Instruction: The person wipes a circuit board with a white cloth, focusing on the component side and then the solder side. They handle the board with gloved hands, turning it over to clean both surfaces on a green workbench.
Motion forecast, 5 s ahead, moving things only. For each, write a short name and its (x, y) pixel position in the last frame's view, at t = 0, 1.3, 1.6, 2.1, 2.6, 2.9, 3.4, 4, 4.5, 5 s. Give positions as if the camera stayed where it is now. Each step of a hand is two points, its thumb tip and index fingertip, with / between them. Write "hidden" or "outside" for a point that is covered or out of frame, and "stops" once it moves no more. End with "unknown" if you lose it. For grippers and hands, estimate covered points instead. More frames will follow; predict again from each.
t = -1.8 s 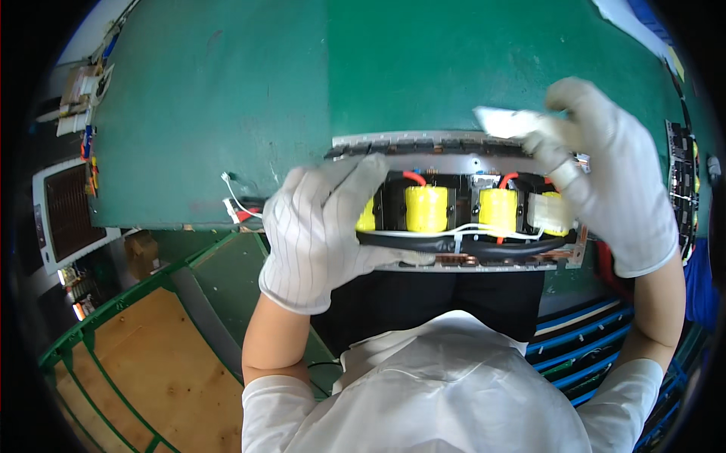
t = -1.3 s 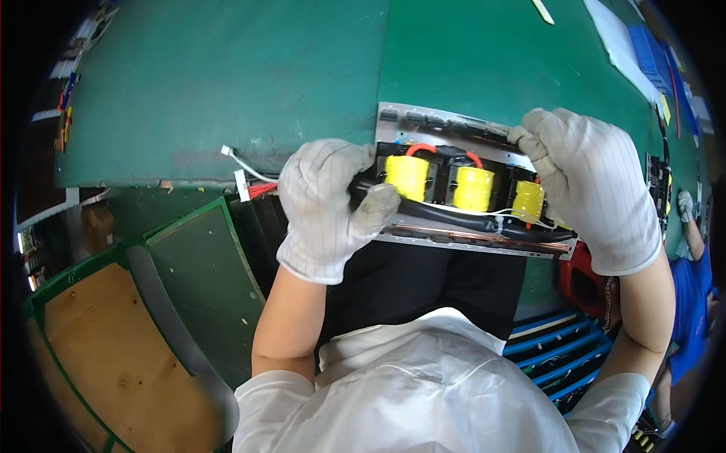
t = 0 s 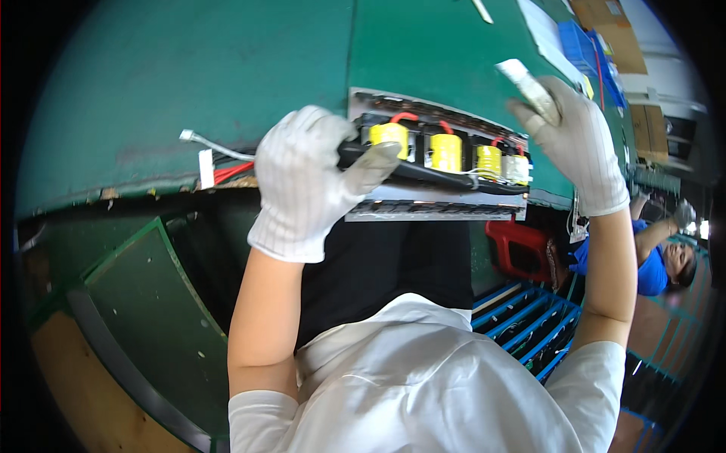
circuit board with yellow transformers: (454, 156) (445, 169) (450, 169) (446, 162) (465, 94) (481, 92) (486, 86) (484, 82) (490, 83) (492, 91)
blade with white taped handle: (531, 91) (524, 205) (522, 204) (524, 204) (541, 138) (547, 169) (514, 198) (472, 204) (399, 174) (393, 193)
left hand: (397, 150)/(343, 141) (374, 69)/(323, 85) (407, 180)/(458, 113) (395, 172)/(446, 117) (405, 119)/(488, 73) (426, 119)/(479, 62) (509, 67)/(467, 46) (544, 56)/(472, 69) (486, 92)/(496, 76) (486, 103)/(492, 80)
right hand: (514, 102)/(535, 94) (513, 214)/(508, 222) (512, 208)/(503, 213) (518, 204)/(509, 201) (535, 140)/(539, 129) (537, 174)/(544, 162) (504, 187)/(506, 161) (466, 198)/(457, 159) (390, 165)/(395, 158) (381, 177)/(394, 178)

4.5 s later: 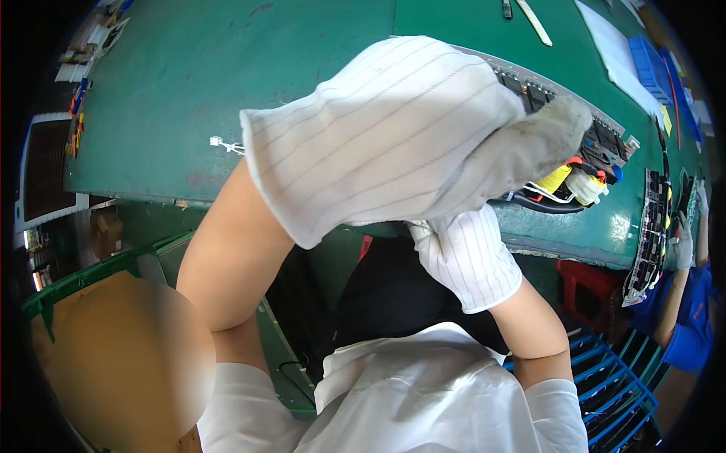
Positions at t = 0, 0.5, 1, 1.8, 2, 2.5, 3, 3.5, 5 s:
circuit board with yellow transformers: (516, 136) (519, 146) (522, 154) (525, 160) (526, 165) (526, 164) (523, 160) (525, 155) (515, 135)
blade with white taped handle: (421, 228) (416, 242) (419, 238) (403, 234) (428, 224) (435, 229) (459, 228) (452, 221) (455, 214)
left hand: (493, 158)/(514, 133) (494, 171)/(509, 137) (470, 163)/(498, 127) (527, 158)/(520, 132) (566, 174)/(545, 148) (524, 167)/(533, 144) (570, 149)/(517, 152) (541, 145)/(513, 143) (496, 112)/(478, 103)
right hand: (413, 218)/(418, 211) (406, 227)/(420, 228) (433, 235)/(431, 219) (432, 237)/(436, 231) (449, 236)/(451, 224) (450, 235)/(457, 230) (479, 235)/(481, 227) (479, 229)/(479, 206) (472, 227)/(478, 198)

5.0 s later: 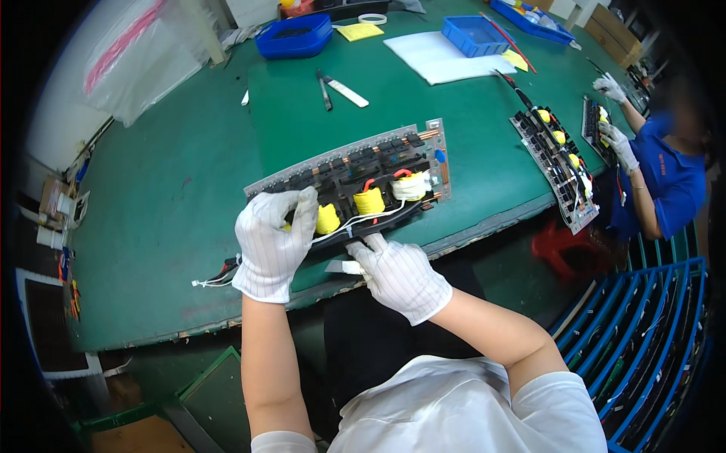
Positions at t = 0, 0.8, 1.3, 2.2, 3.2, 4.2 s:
blade with white taped handle: (351, 267) (375, 260) (374, 252) (397, 246) (433, 230) (399, 268)
right hand: (370, 269)/(360, 248) (391, 263)/(373, 232) (392, 254)/(383, 226) (412, 247)/(402, 218) (445, 231)/(427, 205) (411, 263)/(389, 236)

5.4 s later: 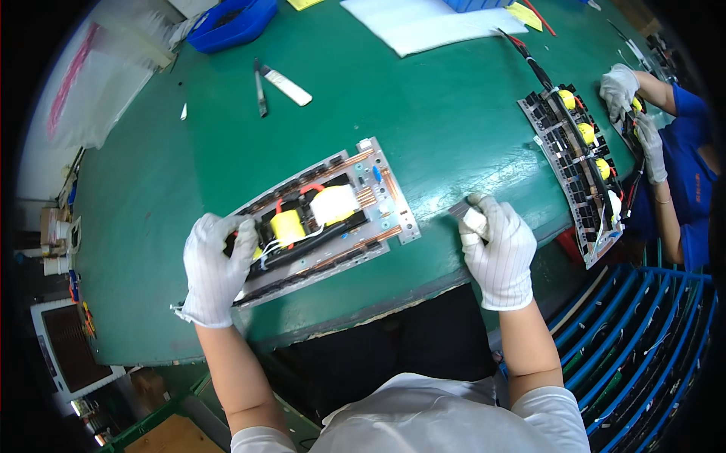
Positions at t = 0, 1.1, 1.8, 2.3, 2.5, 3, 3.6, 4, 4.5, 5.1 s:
circuit board with yellow transformers: (297, 230) (280, 228) (289, 237) stops
blade with white taped handle: (474, 221) (452, 227) (480, 214) (505, 218) (509, 212) (511, 204) (503, 205) (506, 215) (515, 221) (522, 221)
left hand: (250, 225)/(243, 225) (233, 223)/(228, 233) (288, 316)/(281, 294) (209, 320)/(225, 313) (204, 317)/(226, 308) (199, 317)/(223, 298) (257, 316)/(241, 294) (261, 311)/(254, 285) (226, 331)/(226, 315) (265, 321)/(258, 310)
right hand: (465, 218)/(476, 198) (449, 227)/(464, 213) (460, 214)/(482, 188) (491, 208)/(497, 203) (494, 205)/(502, 199) (495, 203)/(507, 191) (489, 206)/(500, 194) (491, 212)/(500, 200) (502, 215)/(506, 208) (507, 216)/(512, 212)

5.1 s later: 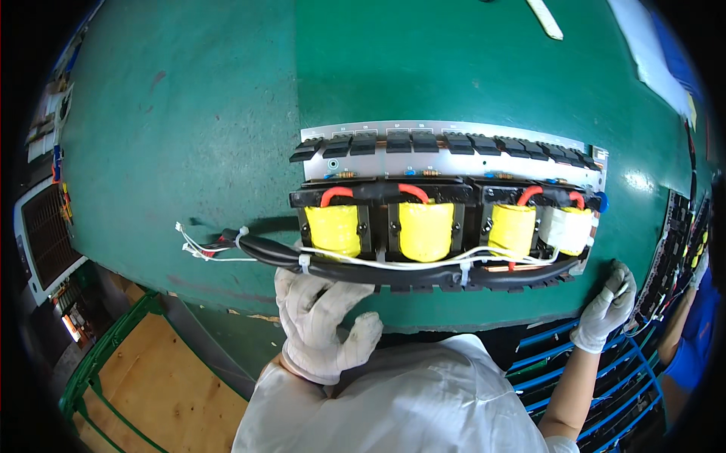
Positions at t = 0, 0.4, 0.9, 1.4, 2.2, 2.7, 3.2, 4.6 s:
circuit board with yellow transformers: (459, 212) (459, 212) (459, 212) (459, 212) (459, 212) (459, 212) (472, 203) (494, 272)
blade with white taped handle: (622, 283) (612, 263) (601, 253) (598, 260) (598, 262) (593, 266) (596, 251) (598, 262)
left hand: (377, 316)/(358, 286) (306, 241)/(294, 133) (393, 225)/(485, 147) (396, 198)/(493, 144) (397, 229)/(431, 108) (391, 236)/(430, 115) (443, 227)/(503, 135) (495, 299)/(490, 219)
right hand: (617, 273)/(616, 266) (605, 258)/(616, 250) (596, 253)/(609, 249) (594, 257)/(608, 249) (596, 262)/(609, 255) (591, 267)/(605, 259) (593, 256)/(607, 250) (596, 264)/(609, 255)

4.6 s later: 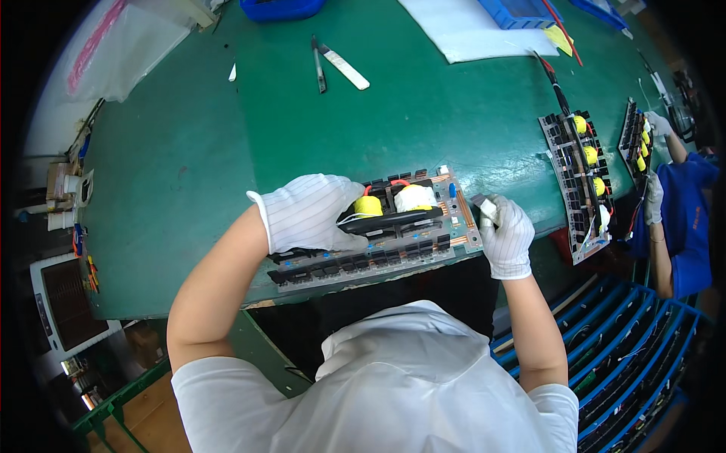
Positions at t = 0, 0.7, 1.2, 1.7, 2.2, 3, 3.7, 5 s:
circuit board with yellow transformers: (363, 229) (364, 232) (364, 232) (322, 225) stops
left hand: (362, 239)/(347, 200) (358, 242)/(351, 197) (358, 242)/(351, 202) (309, 242)/(315, 203) (328, 250)/(320, 198) (329, 254)/(323, 199) (326, 247)/(322, 192) (332, 267)/(325, 199)

